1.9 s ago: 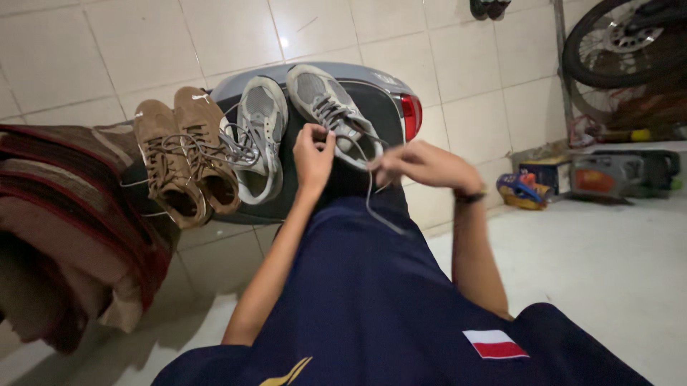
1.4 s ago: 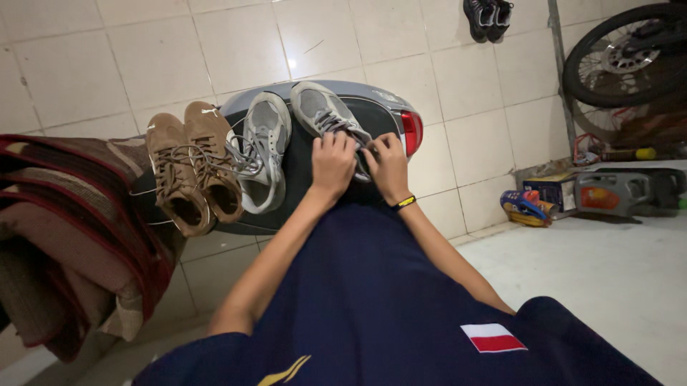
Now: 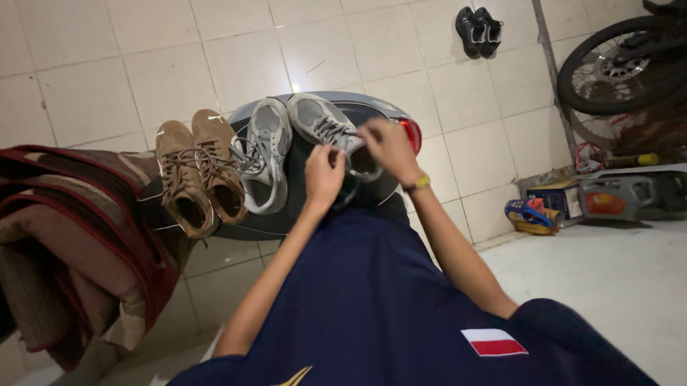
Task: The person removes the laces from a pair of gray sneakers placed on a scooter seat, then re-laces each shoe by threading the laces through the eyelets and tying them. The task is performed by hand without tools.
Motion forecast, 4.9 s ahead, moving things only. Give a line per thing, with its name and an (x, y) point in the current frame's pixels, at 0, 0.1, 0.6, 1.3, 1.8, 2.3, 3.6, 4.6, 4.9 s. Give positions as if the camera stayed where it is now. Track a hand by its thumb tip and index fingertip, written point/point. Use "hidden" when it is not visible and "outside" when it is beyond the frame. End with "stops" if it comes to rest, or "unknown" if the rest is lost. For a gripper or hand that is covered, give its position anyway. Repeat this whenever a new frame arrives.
gray sneaker: (334, 135) (334, 136) (332, 138) (332, 143) (340, 141) (345, 131) (346, 150) (336, 155) (336, 155)
gray shoelace: (337, 133) (337, 133) (332, 135) (328, 140) (338, 141) (346, 129) (347, 155) (329, 159) (340, 154)
left hand: (342, 153)/(337, 155) (343, 145)/(338, 145) (343, 141)/(340, 139) (344, 151)/(341, 147) (358, 147)/(352, 144) (364, 136)/(359, 138) (344, 169)/(340, 173) (247, 229)/(257, 235) (276, 224)/(276, 226)
right hand: (361, 134)/(362, 137) (352, 123)/(355, 123) (343, 132)/(350, 129) (348, 144)/(352, 142) (351, 139)/(352, 134) (363, 128)/(363, 129) (379, 165)/(379, 164) (396, 120)/(395, 137) (421, 58)/(413, 63)

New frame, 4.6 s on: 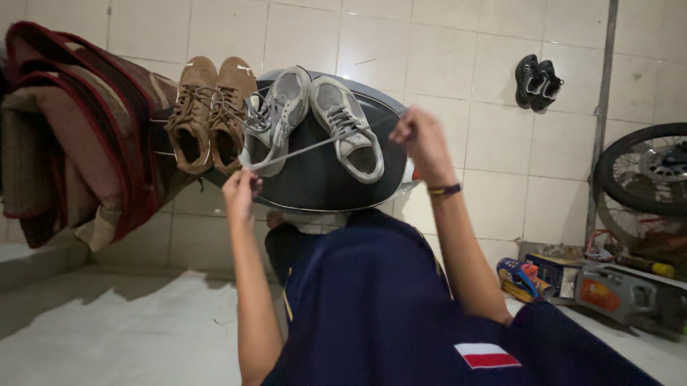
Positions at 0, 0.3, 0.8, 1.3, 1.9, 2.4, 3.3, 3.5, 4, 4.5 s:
gray sneaker: (347, 128) (347, 128) (359, 121) (366, 117) (367, 116) (367, 115) (369, 117) (366, 118) (369, 104) (369, 104)
gray shoelace: (342, 129) (352, 124) (364, 116) (366, 113) (365, 112) (364, 112) (362, 123) (365, 119) stops
left hand: (246, 169)/(253, 179) (271, 170)/(271, 172) (380, 129)/(371, 131) (378, 133)/(371, 131) (381, 134)/(375, 129) (382, 132)/(377, 130) (389, 191)/(384, 196) (361, 131)/(358, 126) (349, 138)/(347, 146) (324, 119)/(331, 127)
right hand: (414, 108)/(407, 124) (457, 57)/(448, 59) (419, 84)/(415, 82) (392, 117)/(393, 110) (386, 122)/(389, 114) (383, 127)/(388, 121) (385, 136)/(385, 133) (386, 129)/(388, 128) (361, 158)/(362, 152) (351, 164)/(344, 172)

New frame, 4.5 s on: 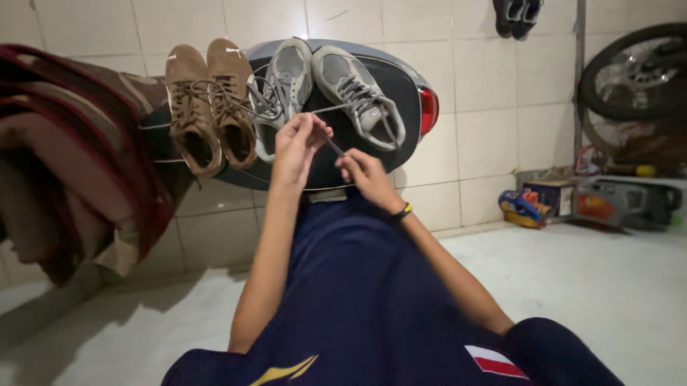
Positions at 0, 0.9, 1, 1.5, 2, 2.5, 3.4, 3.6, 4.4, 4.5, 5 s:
gray sneaker: (357, 96) (354, 79) (353, 75) (354, 67) (353, 68) (355, 69) (352, 60) (345, 60) (341, 67) (340, 70) (330, 62)
gray shoelace: (345, 106) (353, 86) (353, 82) (352, 74) (352, 74) (353, 73) (348, 21) (335, 12) (345, 57) (344, 59) (322, 43)
left hand: (307, 117)/(317, 124) (345, 116)/(344, 113) (345, 109)/(342, 107) (346, 104)/(345, 99) (348, 103)/(347, 99) (352, 100)/(350, 97) (356, 88)/(341, 60) (352, 85)/(331, 56) (337, 80)/(332, 77) (336, 79)/(330, 82) (322, 22)/(319, 20)
right hand: (346, 157)/(340, 166) (360, 109)/(365, 106) (361, 104)/(364, 99) (359, 104)/(364, 97) (358, 103)/(364, 96) (358, 103)/(363, 97) (393, 31)/(381, 21) (382, 30)/(372, 19) (362, 90)/(361, 81) (362, 80)/(364, 79) (326, 2)/(323, 27)

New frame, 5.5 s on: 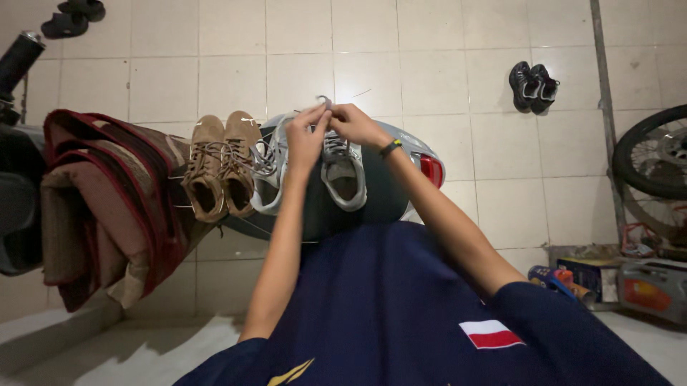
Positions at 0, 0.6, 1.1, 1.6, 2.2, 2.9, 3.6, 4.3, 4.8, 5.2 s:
gray shoelace: (333, 132) (339, 124) (350, 127) (348, 141) (349, 139) (348, 142) (352, 126) (351, 130) (354, 125) (353, 133)
left hand: (327, 112)/(324, 103) (312, 116)/(312, 124) (333, 116)/(331, 124) (278, 163)/(273, 159) (318, 159)/(321, 172) (300, 159)/(306, 162) (342, 139)/(343, 136) (347, 150)/(344, 141) (351, 144)/(345, 146) (347, 148)/(347, 147)
right hand: (325, 116)/(323, 120) (336, 139)/(344, 132) (334, 137)/(336, 128) (402, 144)/(408, 144) (363, 179)/(369, 159) (383, 132)/(383, 142) (350, 137)/(348, 138) (353, 141)/(360, 137) (357, 148)/(356, 130) (356, 145)/(355, 139)

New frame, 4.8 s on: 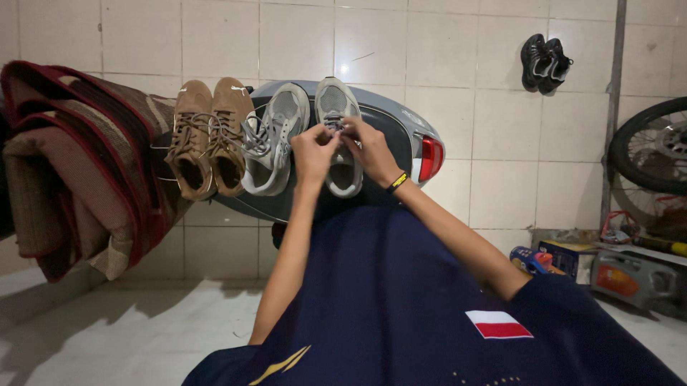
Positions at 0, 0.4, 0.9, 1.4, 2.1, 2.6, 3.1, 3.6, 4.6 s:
gray sneaker: (338, 137) (338, 137) (338, 137) (338, 137) (341, 135) (377, 132) (397, 134) stops
gray sneaker: (274, 138) (274, 138) (274, 138) (274, 138) (274, 138) (274, 138) (274, 138) (287, 170) (327, 155)
gray shoelace: (336, 129) (336, 131) (334, 134) (402, 131) stops
gray shoelace: (258, 136) (258, 136) (258, 136) (258, 136) (258, 136) (258, 136) (258, 136) (284, 160) (284, 149)
left hand: (338, 134)/(332, 135) (335, 135)/(335, 134) (321, 125)/(321, 128) (307, 121)/(306, 119) (338, 160)/(334, 153) (289, 165)/(275, 162) (233, 180)/(223, 173) (261, 182)/(262, 175) (274, 173)/(270, 160)
right hand: (344, 138)/(344, 120) (344, 135)/(343, 129) (344, 150)/(348, 145) (350, 170)/(352, 162) (356, 169)/(365, 137) (384, 168)/(399, 143) (286, 193)/(293, 181) (287, 195)/(289, 178) (321, 135)/(333, 133)

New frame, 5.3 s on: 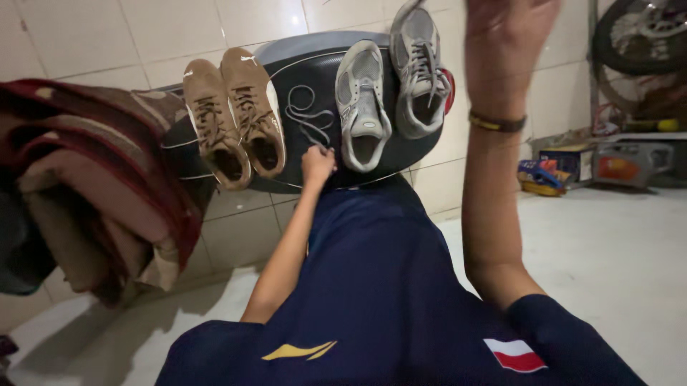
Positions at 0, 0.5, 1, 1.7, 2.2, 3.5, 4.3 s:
gray shoelace: (310, 116) (317, 95) (360, 10) (324, 32) (339, 36) (338, 46) (344, 51)
left hand: (332, 147)/(331, 156) (330, 115)/(327, 114) (340, 8)/(340, 7) (355, 71)/(351, 65) (360, 70)/(361, 58) (369, 85)/(367, 81) (365, 89)/(369, 78)
right hand: outside (431, 20)/(436, 24) outside (387, 76)/(388, 77) (386, 74)/(386, 77) (390, 92)/(388, 76) (388, 95)/(392, 85)

